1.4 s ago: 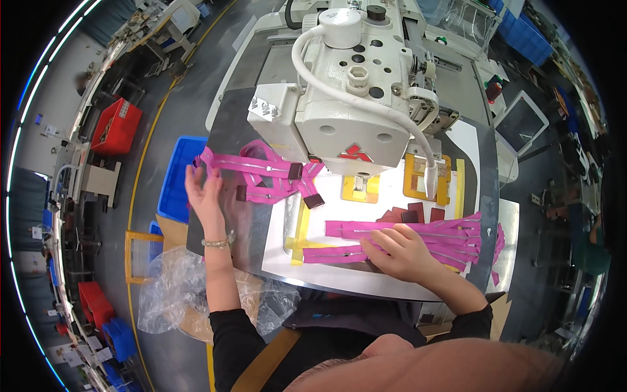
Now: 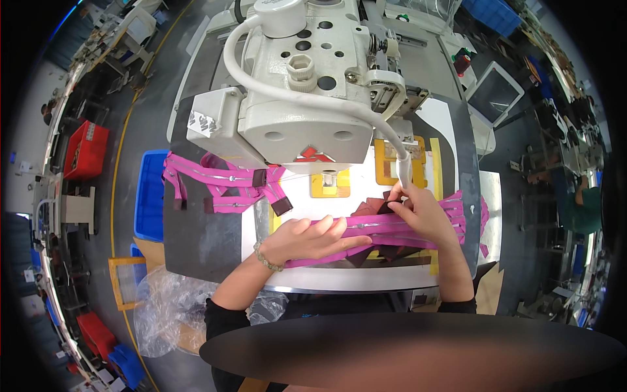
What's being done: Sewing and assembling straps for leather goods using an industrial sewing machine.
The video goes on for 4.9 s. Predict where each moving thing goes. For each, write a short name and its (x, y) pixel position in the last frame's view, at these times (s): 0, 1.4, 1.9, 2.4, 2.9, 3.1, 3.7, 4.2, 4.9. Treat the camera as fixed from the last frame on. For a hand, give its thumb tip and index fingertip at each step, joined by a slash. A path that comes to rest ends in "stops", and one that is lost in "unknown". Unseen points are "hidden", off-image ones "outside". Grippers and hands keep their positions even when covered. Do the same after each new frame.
left hand: (344, 233)/(372, 235) (348, 247)/(368, 235) (345, 248)/(367, 240) (343, 243)/(361, 233) (337, 237)/(360, 229) (337, 241)/(358, 231) (341, 243)/(358, 232) (342, 248)/(355, 233) (345, 249)/(359, 230)
right hand: (392, 208)/(393, 200) (379, 246)/(366, 239) (378, 246)/(370, 241) (380, 248)/(375, 242) (374, 242)/(367, 231) (374, 241)/(365, 226) (371, 241)/(355, 223) (369, 244)/(353, 226) (376, 242)/(376, 234)

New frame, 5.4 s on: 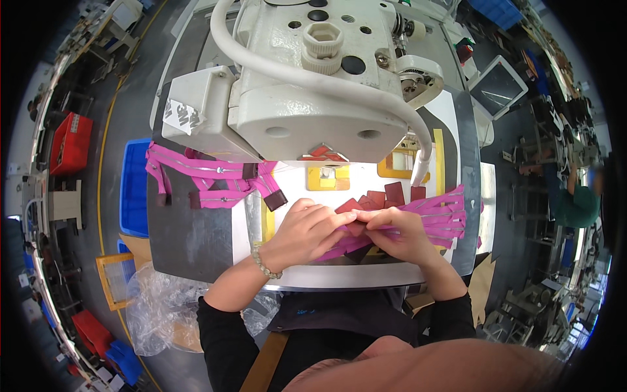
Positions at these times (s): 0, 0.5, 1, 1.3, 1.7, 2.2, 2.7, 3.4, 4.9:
small brown leather tab: (356, 227) (352, 234) (348, 218) (347, 216) (354, 226) (360, 234) (351, 251) (352, 253) (352, 234)
left hand: (342, 236)/(354, 216) (342, 252)/(357, 243) (350, 237)/(348, 227) (345, 235)/(344, 223) (346, 241)/(358, 224) (347, 250)/(349, 210) (343, 270)/(348, 210) (343, 275)/(352, 215) (349, 263)/(349, 213)
right hand: (367, 233)/(365, 224) (358, 223)/(351, 216) (357, 224)/(358, 213) (353, 238)/(346, 205) (354, 241)/(355, 209) (360, 241)/(365, 212) (357, 258)/(351, 234) (358, 258)/(354, 236) (355, 252)/(355, 221)

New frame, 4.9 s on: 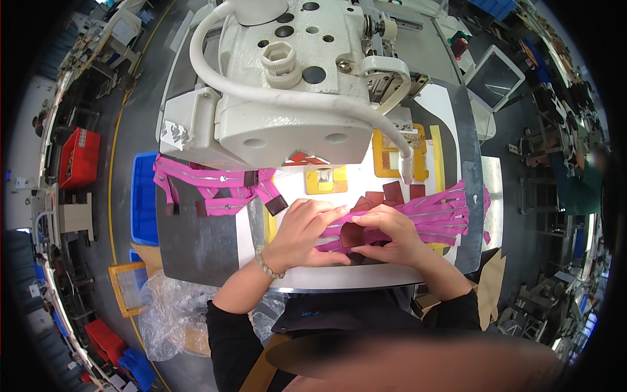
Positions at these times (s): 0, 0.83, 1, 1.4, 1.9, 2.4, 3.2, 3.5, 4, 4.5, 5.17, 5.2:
small brown leather tab: (352, 235) (345, 227) (346, 225) (346, 224) (345, 222) (345, 222) (345, 223) (345, 223) (348, 222) (345, 218) stops
left hand: (350, 263)/(348, 215) (346, 236)/(327, 232) (346, 231)/(324, 231) (347, 232)/(329, 229) (346, 229)/(327, 230) (346, 227)/(324, 230) (345, 227)/(325, 232) (344, 228)/(326, 231) (344, 231)/(335, 232) (342, 224)/(333, 227) (341, 223)/(337, 222) (341, 223)/(336, 223)
right hand: (356, 252)/(354, 221) (350, 244)/(349, 223) (350, 239)/(351, 222) (350, 236)/(352, 224) (349, 233)/(351, 223) (347, 233)/(350, 223) (346, 235)/(350, 225) (345, 233)/(351, 226) (349, 233)/(353, 225) (348, 229)/(349, 220) stops

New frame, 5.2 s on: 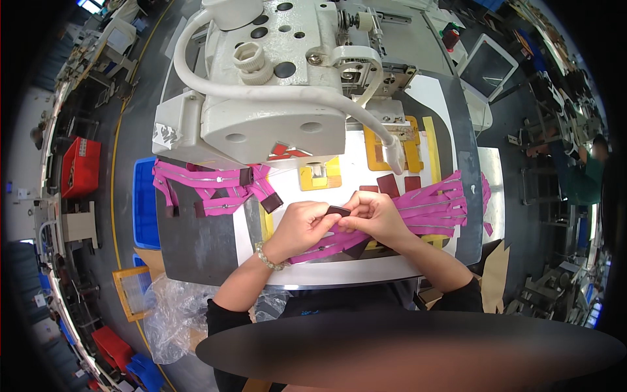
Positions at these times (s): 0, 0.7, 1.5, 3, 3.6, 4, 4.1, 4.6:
small brown leather tab: (339, 211) (341, 216) (339, 212) (337, 210) (335, 222) (333, 222) (333, 222) (324, 210)
left hand: (335, 218)/(331, 218) (339, 222)/(320, 224) (336, 216)/(336, 216) (335, 222)/(328, 223) (333, 220)/(323, 223) (333, 218)/(321, 223) (333, 216)/(321, 222) (323, 206)/(313, 214)
right hand: (341, 223)/(343, 216) (344, 225)/(353, 226) (341, 221)/(348, 222) (341, 222)/(349, 224) (336, 230)/(346, 232) (335, 229)/(344, 232) (335, 229)/(343, 232) (328, 213)/(338, 219)

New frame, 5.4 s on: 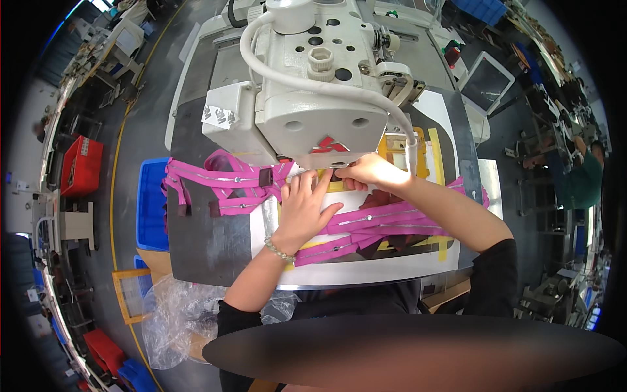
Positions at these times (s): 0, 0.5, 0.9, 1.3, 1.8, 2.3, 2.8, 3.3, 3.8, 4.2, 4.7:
plain pink zipper strip: (384, 214) (384, 214) (384, 214) (384, 214) (384, 214) (384, 214) (384, 214) (382, 216) (370, 214) (374, 189) (380, 174)
left hand: (340, 207)/(329, 173) (342, 200)/(332, 171) (339, 205)/(330, 176) (326, 202)/(317, 191) (325, 205)/(316, 193) (324, 205)/(317, 198) (341, 228)/(343, 214) (349, 241)/(351, 226) (341, 213)/(339, 211) (332, 199)/(331, 185) (345, 217)/(348, 198)
right hand: (338, 173)/(346, 182) (340, 175)/(349, 184) (362, 185)/(354, 174) (359, 196)/(345, 181) (360, 196)/(347, 185) (361, 194)/(356, 186) (379, 195)/(376, 188) (408, 223)/(401, 211) (378, 221)/(364, 201) (420, 186)/(405, 177) (418, 168)/(407, 164)

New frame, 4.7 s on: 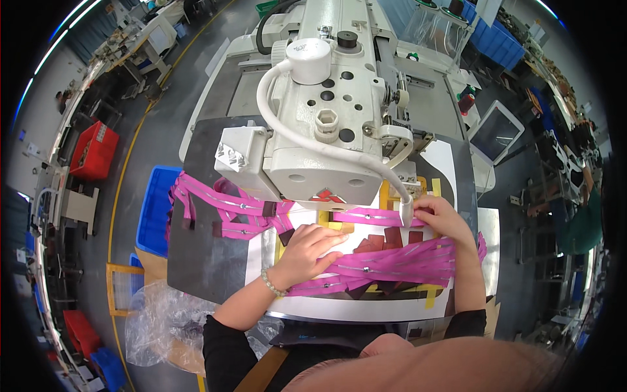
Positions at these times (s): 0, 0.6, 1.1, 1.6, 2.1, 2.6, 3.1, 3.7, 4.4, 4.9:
plain pink zipper strip: (380, 218) (382, 217) (389, 215) (388, 217) (415, 218) (434, 212) (438, 210) (442, 212) (444, 211) (429, 215)
left hand: (340, 255)/(345, 238) (338, 256)/(343, 243) (337, 258)/(342, 246) (344, 271)/(348, 248) (350, 280)/(352, 247) (349, 280)/(351, 247) (350, 281)/(350, 254) (350, 279)/(352, 250) (352, 278)/(356, 253) (350, 278)/(348, 254)
right hand: (418, 215)/(408, 210) (417, 210)/(406, 202) (377, 183)/(367, 172) (371, 222)/(364, 214) (375, 231)/(367, 222) (376, 238)/(369, 223) (376, 235)/(372, 224) (378, 237)/(371, 227) (377, 232)/(371, 224) (342, 222)/(340, 221)

